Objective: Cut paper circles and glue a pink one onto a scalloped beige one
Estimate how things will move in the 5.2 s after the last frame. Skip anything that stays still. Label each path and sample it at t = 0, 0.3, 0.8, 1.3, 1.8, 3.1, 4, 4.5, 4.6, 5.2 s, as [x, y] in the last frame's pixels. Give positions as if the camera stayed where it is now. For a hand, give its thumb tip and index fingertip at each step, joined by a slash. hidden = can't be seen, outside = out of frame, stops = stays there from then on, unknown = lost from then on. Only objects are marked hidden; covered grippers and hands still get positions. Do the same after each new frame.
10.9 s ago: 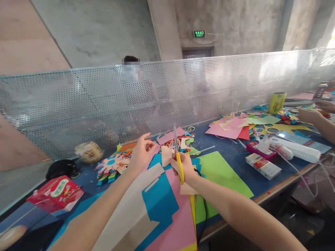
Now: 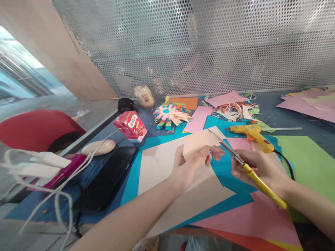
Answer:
beige paper cutout: [199, 144] [205, 147] [204, 143] [195, 131] [193, 133] [201, 140] [200, 139] [200, 140] [201, 139] [205, 142]
left hand: [209, 147]/[220, 153] [218, 153]/[232, 173] [212, 143]/[219, 156] [202, 133]/[198, 140] [196, 133]/[202, 133] [208, 140]/[205, 147] [202, 140]/[205, 149] [203, 140]/[205, 150] [204, 141]/[204, 149] [215, 146]/[212, 155]
right hand: [228, 169]/[241, 173] [228, 168]/[240, 173] [228, 166]/[239, 171] [228, 167]/[241, 173] [231, 177]/[240, 179] [230, 172]/[243, 177] [232, 170]/[246, 173] stops

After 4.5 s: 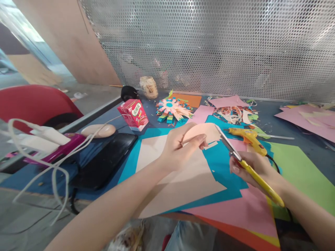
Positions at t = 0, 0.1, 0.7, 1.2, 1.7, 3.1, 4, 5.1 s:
beige paper cutout: [202, 135] [203, 134] [206, 136] [209, 141] [209, 134] [200, 120] [201, 122] [200, 127]
left hand: [205, 135]/[205, 144] [205, 136]/[205, 143] [216, 141]/[211, 149] [222, 150]/[218, 159] [218, 138]/[213, 148] [207, 125]/[196, 130] [206, 127]/[196, 132] [214, 129]/[209, 136]

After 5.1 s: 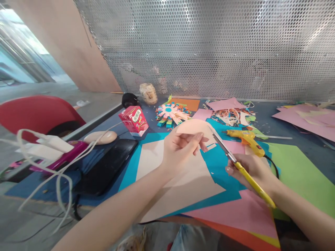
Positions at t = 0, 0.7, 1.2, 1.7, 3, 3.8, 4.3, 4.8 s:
beige paper cutout: [196, 130] [201, 139] [209, 153] [207, 142] [202, 141] [202, 141] [205, 144] [208, 149]
left hand: [208, 132]/[205, 139] [215, 140]/[205, 143] [223, 153]/[217, 162] [217, 142]/[211, 154] [206, 140]/[188, 154] [207, 140]/[185, 153] [213, 139]/[202, 163] [217, 144]/[206, 167]

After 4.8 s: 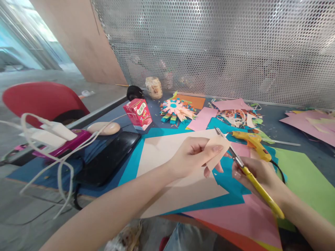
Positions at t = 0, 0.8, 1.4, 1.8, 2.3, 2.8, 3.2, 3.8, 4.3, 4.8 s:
beige paper cutout: [216, 149] [207, 130] [205, 129] [205, 128] [207, 128] [208, 132] [204, 130] [207, 134] [212, 137] [213, 138]
left hand: [226, 145]/[212, 168] [212, 130]/[203, 131] [218, 129]/[206, 138] [217, 130]/[210, 131] [218, 130]/[207, 136] [221, 132]/[206, 141] [215, 136]/[204, 136] [215, 136]/[207, 144] [218, 138]/[214, 151] [217, 142]/[205, 153]

